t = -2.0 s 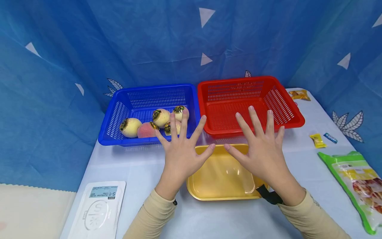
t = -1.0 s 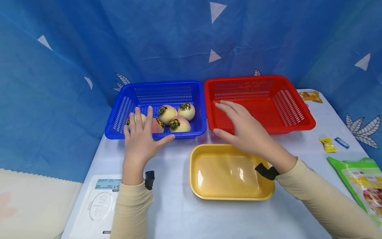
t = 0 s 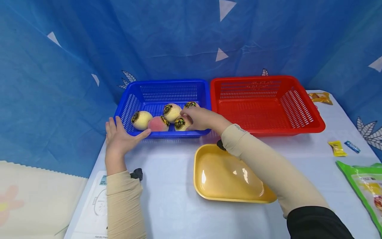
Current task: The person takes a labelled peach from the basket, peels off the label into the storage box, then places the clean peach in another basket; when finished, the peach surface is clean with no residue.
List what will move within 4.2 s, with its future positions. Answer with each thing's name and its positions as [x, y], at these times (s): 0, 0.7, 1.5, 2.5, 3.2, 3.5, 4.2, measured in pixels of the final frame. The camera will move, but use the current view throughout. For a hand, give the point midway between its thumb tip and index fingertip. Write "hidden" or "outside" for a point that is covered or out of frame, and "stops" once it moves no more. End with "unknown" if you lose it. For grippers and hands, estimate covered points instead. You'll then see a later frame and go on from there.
yellow-pink peach: [183, 123] [184, 123] [183, 123] [187, 112] [219, 113] [231, 118] [243, 129]
black and gold fruit label: [180, 123] [181, 123] [180, 121] [183, 110] [216, 112] [230, 118] [242, 129]
right hand: [182, 123] [179, 124] [178, 124] [180, 110] [212, 113] [225, 118] [238, 129]

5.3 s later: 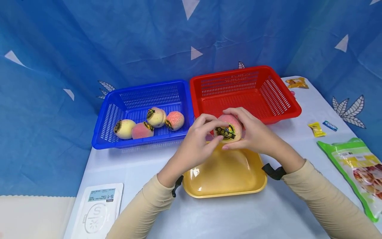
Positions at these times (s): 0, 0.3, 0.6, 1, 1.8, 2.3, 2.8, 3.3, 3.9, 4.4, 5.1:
yellow-pink peach: [229, 129] [230, 129] [232, 131] [234, 132] [246, 127] [253, 127] [257, 128] [260, 127] [265, 106] [256, 95] [252, 99]
black and gold fruit label: [226, 132] [226, 133] [227, 135] [229, 136] [232, 140] [226, 160] [231, 173] [237, 176] stops
left hand: [225, 132] [226, 133] [226, 134] [226, 134] [232, 140] [227, 163] [232, 174] [234, 170] [204, 120] [207, 119] unknown
right hand: [223, 131] [224, 133] [225, 135] [227, 135] [243, 127] [249, 127] [253, 128] [257, 127] [263, 103] [254, 93] [249, 96]

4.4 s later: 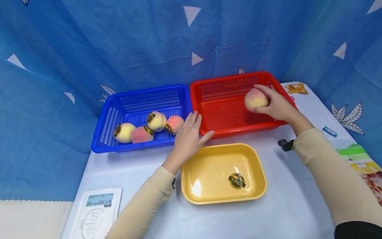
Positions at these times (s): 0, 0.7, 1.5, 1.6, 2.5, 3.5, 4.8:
yellow-pink peach: [256, 100] [251, 103] [253, 102] [254, 102] [249, 97] [253, 101] [253, 101]
right hand: [254, 97] [249, 100] [253, 99] [253, 99] [247, 95] [178, 118] [169, 126]

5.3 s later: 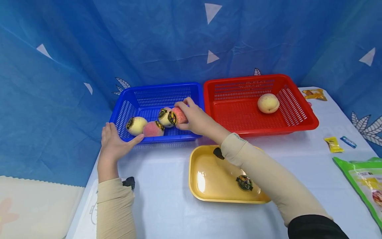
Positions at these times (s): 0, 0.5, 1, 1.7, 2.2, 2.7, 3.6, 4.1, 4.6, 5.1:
reddish-pink peach: [178, 117] [191, 114] [209, 115] [222, 121] [222, 124] [223, 127] [239, 129] [255, 129] [259, 130] [274, 121]
black and gold fruit label: [172, 118] [187, 113] [205, 116] [218, 122] [217, 127] [218, 130] [227, 150] [237, 181] stops
right hand: [174, 116] [185, 113] [203, 115] [214, 122] [213, 126] [214, 129] [233, 129] [247, 131] [252, 131] [268, 120]

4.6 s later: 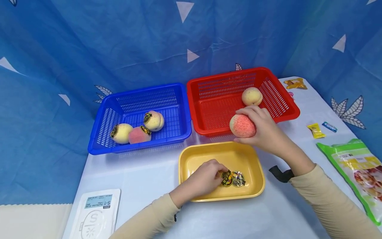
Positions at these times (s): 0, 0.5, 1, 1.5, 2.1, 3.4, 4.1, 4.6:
reddish-pink peach: [243, 125] [256, 115] [251, 103] [233, 107] [232, 108] [230, 113] stops
left hand: [224, 177] [222, 158] [201, 125] unknown
right hand: [237, 127] [251, 114] [248, 102] [231, 107] [232, 107] [217, 102] [159, 116] [150, 122]

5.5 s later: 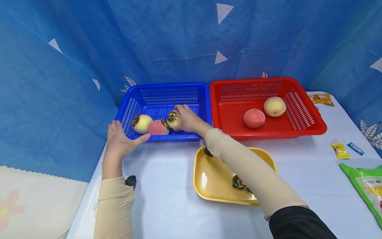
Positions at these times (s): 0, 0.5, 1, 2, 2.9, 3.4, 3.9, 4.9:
yellow-pink peach: [175, 120] [179, 125] [176, 117] [207, 119] [213, 125] stops
black and gold fruit label: [173, 117] [175, 123] [173, 114] [205, 119] [208, 126] stops
right hand: [173, 118] [174, 124] [172, 116] [202, 119] [206, 126] [207, 126] stops

